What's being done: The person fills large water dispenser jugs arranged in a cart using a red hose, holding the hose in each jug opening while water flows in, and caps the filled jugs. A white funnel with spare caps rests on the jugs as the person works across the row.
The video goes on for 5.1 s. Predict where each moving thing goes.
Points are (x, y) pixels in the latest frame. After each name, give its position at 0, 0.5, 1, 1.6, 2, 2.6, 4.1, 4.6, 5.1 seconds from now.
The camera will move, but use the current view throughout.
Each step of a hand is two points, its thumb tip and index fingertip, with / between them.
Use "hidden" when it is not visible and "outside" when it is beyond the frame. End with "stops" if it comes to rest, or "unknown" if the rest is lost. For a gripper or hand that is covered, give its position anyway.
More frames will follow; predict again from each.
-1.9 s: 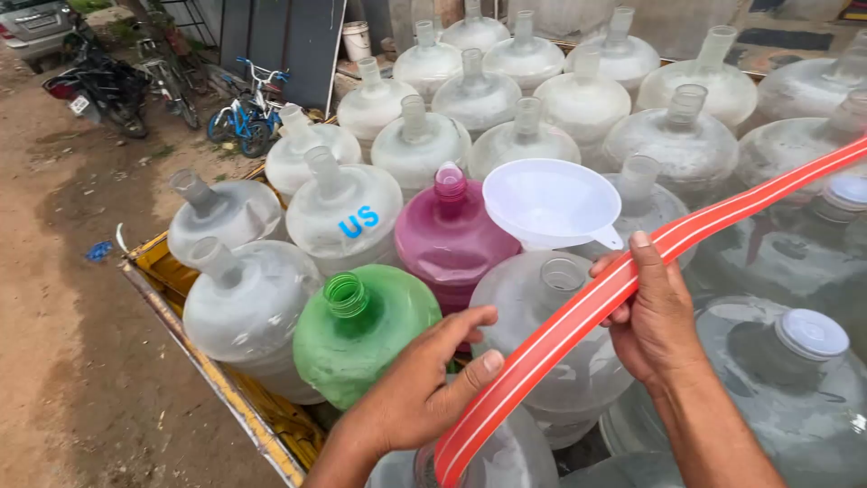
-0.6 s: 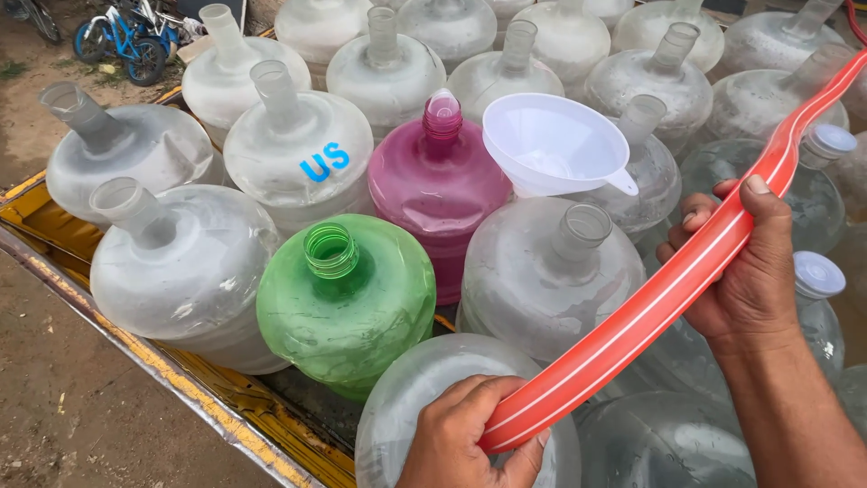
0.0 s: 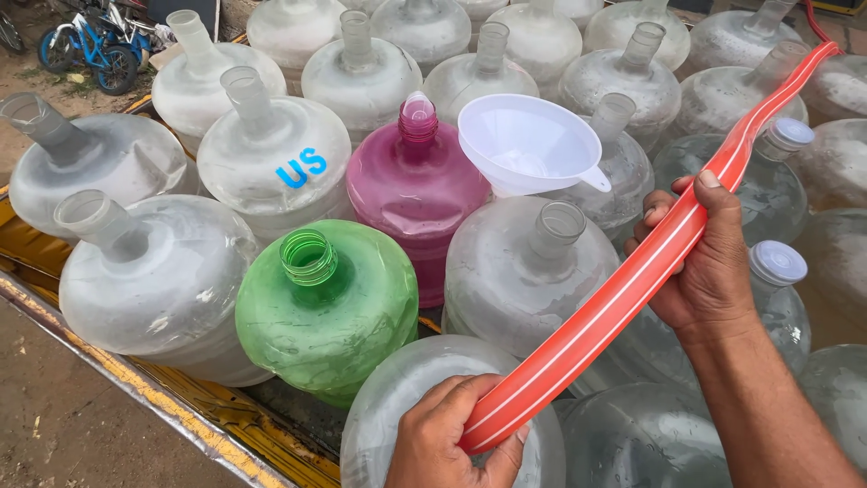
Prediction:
red hose with white stripes: (650, 267) (616, 284) (658, 259) (675, 250) (658, 262) (665, 270) (673, 254) (709, 198) (704, 188)
left hand: (518, 429)/(504, 384) (526, 420)/(505, 375) (524, 426)/(508, 384) (497, 442)/(467, 383) (488, 433)/(473, 400) (485, 436)/(477, 406) unknown
right hand: (707, 175)/(681, 187) (701, 168)/(674, 182) (714, 172)/(687, 184) (725, 172)/(697, 183) (715, 172)/(695, 191) (722, 179)/(695, 205) (689, 190)/(679, 199) (697, 198)/(677, 209) (680, 196)/(658, 206)

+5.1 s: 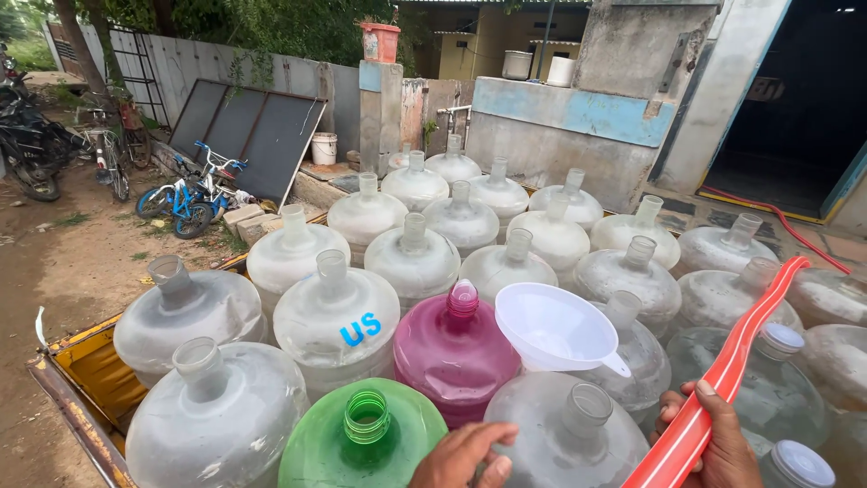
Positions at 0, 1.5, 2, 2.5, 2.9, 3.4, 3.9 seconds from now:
red hose with white stripes: (721, 380) (709, 410) (718, 394) (709, 383) (718, 390) (708, 403) (704, 400)
white plastic funnel: (555, 328) (366, 339) (382, 336) stops
translucent white jug cap: hidden (371, 362) (385, 349) (402, 335) (462, 478) outside outside
right hand: (702, 385)/(686, 392) (705, 403)/(691, 398) (694, 397)/(686, 400) (689, 392)/(676, 397) (699, 392)/(685, 399) (691, 395)/(682, 403) (690, 392)/(680, 399)

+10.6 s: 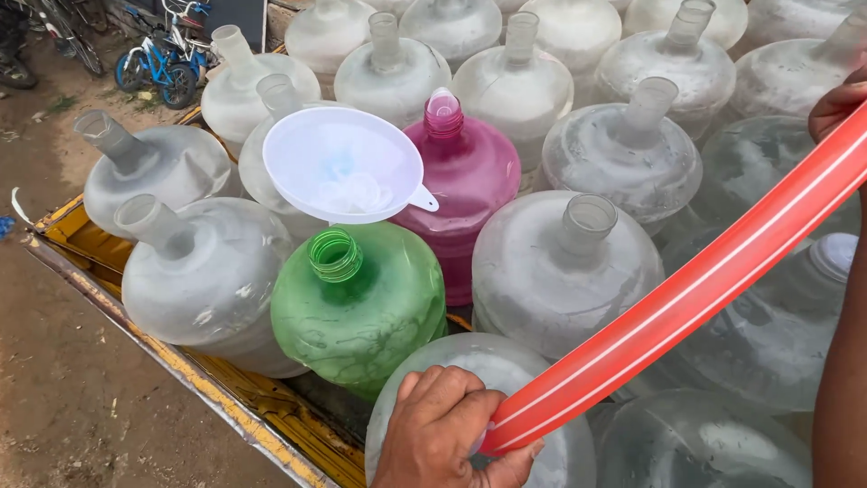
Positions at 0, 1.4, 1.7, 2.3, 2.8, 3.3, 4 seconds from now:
red hose with white stripes: (691, 296) (704, 254) (708, 248) (700, 235) (693, 236) (688, 243) (693, 237)
translucent white jug cap: (478, 441) (465, 447) (447, 429) (469, 409) (484, 417) stops
left hand: (532, 456)/(505, 415) (533, 452)/(496, 402) (507, 431)/(478, 396) (489, 392)/(486, 364) (542, 402)/(512, 369) (556, 406)/(511, 368) (561, 409)/(511, 369)
right hand: outside outside/(866, 61) outside outside/(847, 76) outside/(847, 80) outside/(841, 79) outside/(840, 88)

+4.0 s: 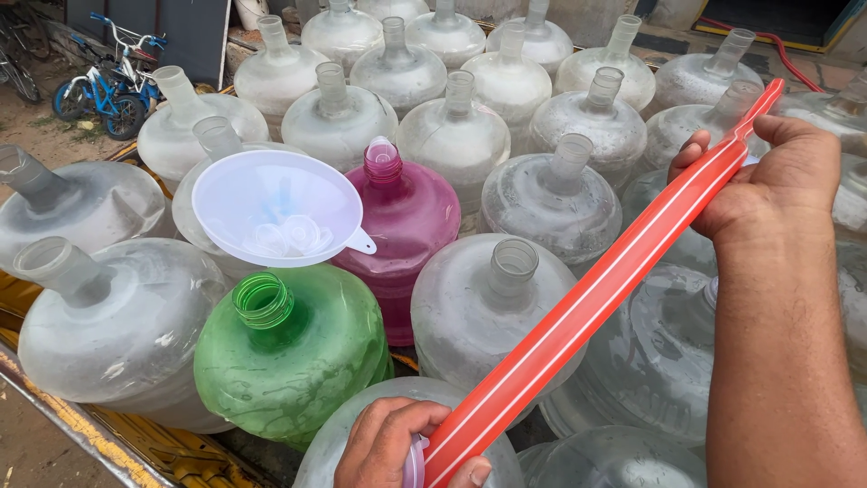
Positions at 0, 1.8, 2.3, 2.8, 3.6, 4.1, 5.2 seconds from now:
red hose with white stripes: (607, 282) hidden hidden (596, 327) (610, 303) (612, 309) (607, 310)
translucent white jug cap: (415, 464) hidden hidden outside outside outside outside

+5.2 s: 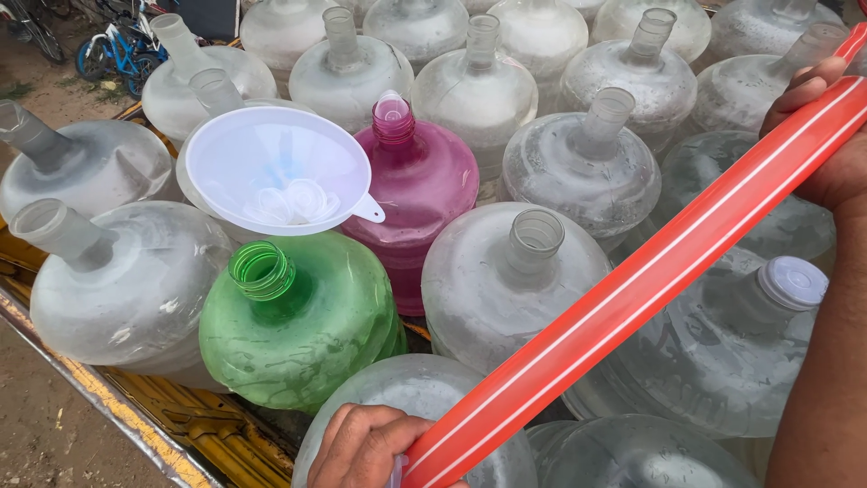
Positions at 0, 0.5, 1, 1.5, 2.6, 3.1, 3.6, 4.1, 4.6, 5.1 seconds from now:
red hose with white stripes: (648, 278) (646, 268) (641, 273) (650, 255) (645, 254) (645, 248) (648, 248) (644, 234) (651, 251) (657, 250)
translucent white jug cap: (398, 472) (395, 466) (399, 464) (399, 457) (398, 455) (401, 452) (401, 453) (378, 462) (367, 476) (402, 470)
left hand: (459, 462)/(422, 423) (447, 448)/(417, 417) (452, 441)/(418, 414) (436, 431)/(421, 415) (441, 433)/(420, 415) (416, 426)/(420, 415) (449, 434)/(420, 409) (459, 458)/(408, 402) (467, 476)/(409, 408) (479, 475)/(437, 411)
right hand: (855, 58)/(832, 66) outside/(832, 61) outside/(823, 62) outside/(810, 59) outside/(829, 63) outside/(826, 64) outside/(835, 57) outside/(847, 33) outside outside/(827, 25)

